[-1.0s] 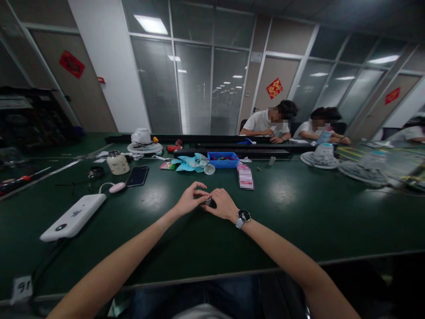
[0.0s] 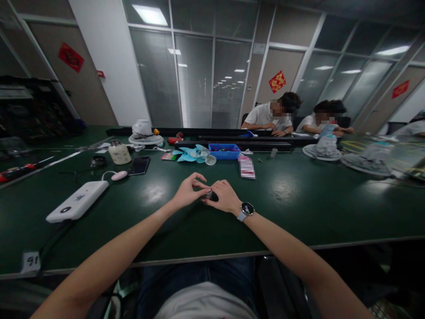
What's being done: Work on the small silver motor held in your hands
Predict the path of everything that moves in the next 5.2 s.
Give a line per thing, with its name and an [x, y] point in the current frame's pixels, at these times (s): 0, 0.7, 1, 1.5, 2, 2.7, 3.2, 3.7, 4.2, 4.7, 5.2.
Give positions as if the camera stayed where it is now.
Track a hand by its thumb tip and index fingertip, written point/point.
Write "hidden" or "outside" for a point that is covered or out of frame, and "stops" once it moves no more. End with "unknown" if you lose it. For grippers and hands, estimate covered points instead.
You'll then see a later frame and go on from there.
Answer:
left hand: [211, 192]/[205, 182] [200, 183]/[193, 175] [188, 186]/[184, 180] [195, 184]/[191, 177] [209, 194]/[205, 186] [209, 197]/[210, 185] [209, 194]/[206, 183] [189, 175]/[182, 169] [182, 185]/[179, 178] [203, 187]/[200, 178] [208, 193]/[206, 183]
right hand: [202, 201]/[210, 195] [202, 204]/[205, 196] stops

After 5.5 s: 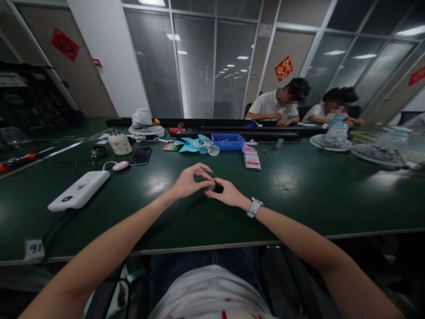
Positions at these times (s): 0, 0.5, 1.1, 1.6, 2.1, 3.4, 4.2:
left hand: [214, 184]/[212, 173] [214, 183]/[212, 174] [214, 184]/[211, 173] [222, 180]/[220, 172] [307, 253]/[307, 225] [309, 250]/[317, 233] [215, 184]/[212, 175]
right hand: [206, 194]/[208, 187] [206, 192]/[210, 185] [206, 192]/[212, 179] [206, 191]/[213, 184] [205, 192]/[215, 186] [204, 191]/[214, 186] [205, 194]/[210, 186]

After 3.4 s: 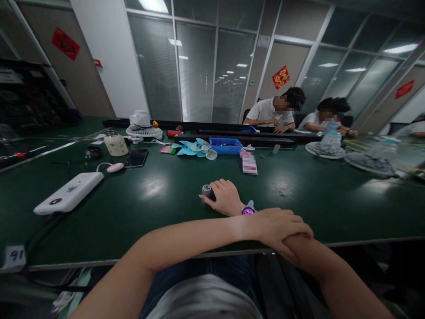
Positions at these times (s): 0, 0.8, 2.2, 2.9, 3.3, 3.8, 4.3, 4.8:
left hand: [305, 259]/[313, 241] [211, 190]/[209, 180] [185, 184]/[186, 174] [206, 185]/[204, 175] [208, 185]/[204, 174] [209, 188]/[208, 176] [210, 191]/[208, 177] [210, 187]/[206, 176]
right hand: [201, 197]/[211, 191] [201, 200]/[207, 191] [202, 199]/[205, 191] [204, 198]/[201, 192] stops

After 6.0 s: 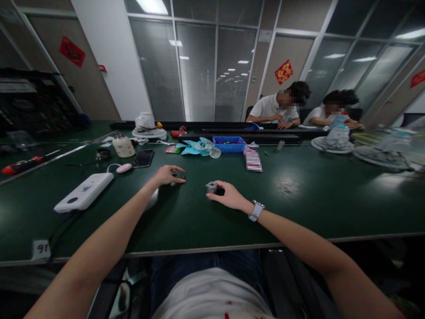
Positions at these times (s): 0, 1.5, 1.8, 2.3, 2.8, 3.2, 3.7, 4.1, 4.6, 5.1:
left hand: [185, 181]/[183, 172] [214, 184]/[215, 182] [215, 185]/[217, 183] [214, 187]/[216, 184] [214, 186]/[216, 184] [216, 185]/[218, 182] [184, 168]/[182, 166] [183, 173]/[180, 170] [196, 169]/[197, 168] [213, 182]/[213, 181]

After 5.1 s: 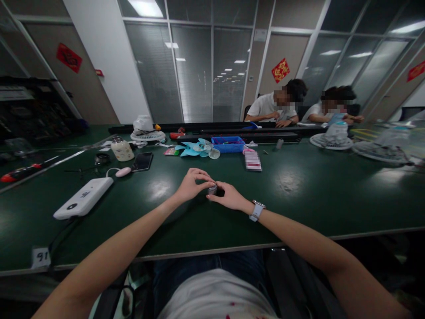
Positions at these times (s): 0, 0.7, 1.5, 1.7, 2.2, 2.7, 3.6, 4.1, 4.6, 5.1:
left hand: [213, 183]/[213, 182] [215, 185]/[214, 184] [215, 187]/[216, 185] [214, 185]/[215, 185] [213, 184]/[215, 182] [213, 182]/[211, 176] [180, 176]/[177, 171] [210, 180]/[208, 173] [212, 183]/[211, 177] [213, 185]/[212, 181]

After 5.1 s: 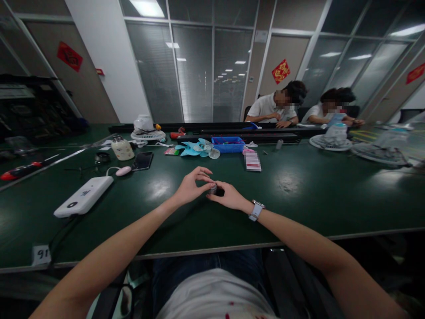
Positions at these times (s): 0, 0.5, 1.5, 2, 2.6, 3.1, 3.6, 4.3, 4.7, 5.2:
left hand: [213, 185]/[212, 181] [214, 189]/[210, 175] [214, 184]/[212, 172] [183, 170]/[179, 164] [181, 172]/[178, 168] [211, 182]/[207, 173] [214, 184]/[210, 174] [215, 187]/[213, 174] stops

